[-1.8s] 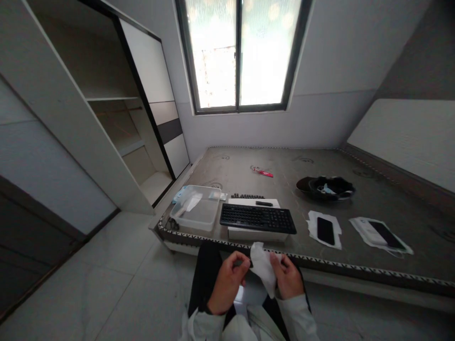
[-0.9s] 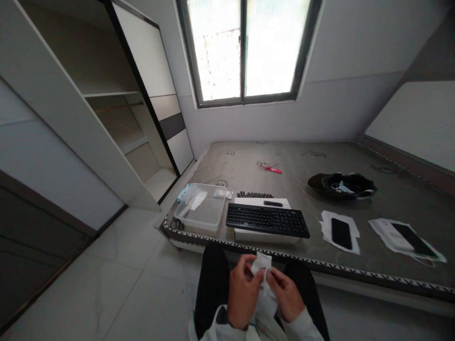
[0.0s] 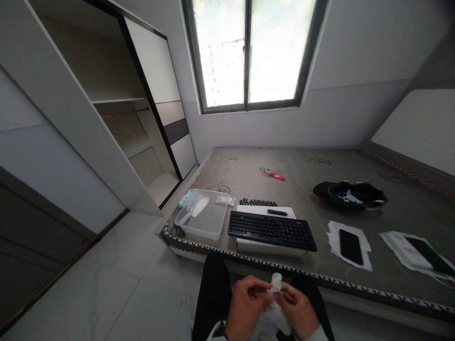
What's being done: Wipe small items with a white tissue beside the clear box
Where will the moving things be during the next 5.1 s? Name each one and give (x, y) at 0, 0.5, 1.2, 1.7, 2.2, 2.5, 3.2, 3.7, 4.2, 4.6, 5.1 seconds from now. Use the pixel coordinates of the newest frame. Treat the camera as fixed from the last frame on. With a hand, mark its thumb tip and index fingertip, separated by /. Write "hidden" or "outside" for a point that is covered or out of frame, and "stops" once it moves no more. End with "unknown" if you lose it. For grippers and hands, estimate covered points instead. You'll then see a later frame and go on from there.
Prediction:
white tissue: (277, 301) (275, 296) (269, 293) (270, 299) (269, 296) (271, 293) (275, 291) (271, 289) (274, 293) (272, 290) (274, 293)
left hand: (275, 297)/(272, 290) (277, 301)/(277, 294) (262, 289)/(265, 287) (263, 289)/(267, 291) (263, 287)/(265, 290) (263, 285)/(262, 280) (274, 297)/(274, 289) (271, 297)/(273, 289) (270, 290)/(271, 282) (266, 292)/(269, 281) (266, 287)/(269, 278)
right hand: (273, 291)/(270, 292) (274, 291)/(274, 297) (272, 288)/(267, 291) (270, 292)/(261, 286) (269, 290)/(265, 291) (273, 287)/(272, 295) (274, 287)/(270, 287) (272, 285)/(271, 292) (276, 283)/(273, 289) (272, 283)/(270, 288) (279, 279)/(273, 280)

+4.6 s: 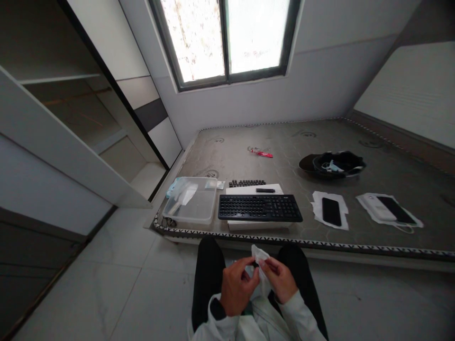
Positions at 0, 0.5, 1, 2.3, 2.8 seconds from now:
white tissue: (261, 268) (263, 270) (262, 268) hidden (276, 265)
small black keycap: (255, 264) (254, 262) (221, 225) (222, 201) (220, 201)
left hand: (255, 272)/(258, 261) (255, 267)/(257, 258) (221, 226)/(222, 223) (222, 200)/(221, 200) (221, 200)/(219, 200)
right hand: (261, 263)/(259, 266) (267, 257)/(262, 257) (268, 255)/(263, 256) unknown

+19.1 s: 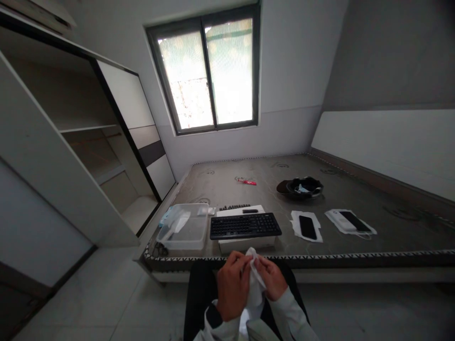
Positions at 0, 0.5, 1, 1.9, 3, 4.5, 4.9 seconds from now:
right hand: (255, 260)/(248, 258) (262, 257)/(254, 260) (258, 260)/(250, 259) (256, 268)/(255, 265) (251, 267)/(248, 263) (252, 259)/(253, 270) (252, 261)/(250, 267)

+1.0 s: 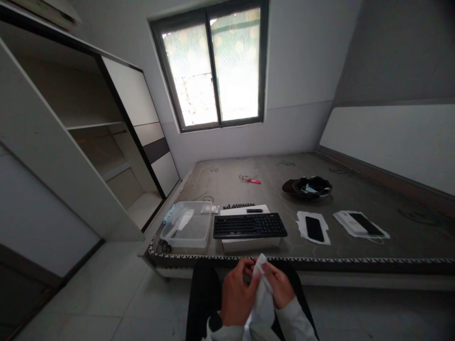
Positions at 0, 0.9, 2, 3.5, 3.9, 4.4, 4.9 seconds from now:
white tissue: (262, 289) (259, 286) (254, 283) (258, 272) (257, 273) (255, 273) (255, 277)
left hand: (257, 270)/(256, 268) (259, 272)/(260, 265) (249, 270)/(254, 270) (255, 266)/(256, 261) (255, 266)/(255, 261) (252, 262)/(253, 259) (252, 263)/(254, 263)
right hand: (263, 263)/(255, 261) (261, 271)/(260, 267) (256, 270)/(252, 265) (256, 261)/(257, 271) stops

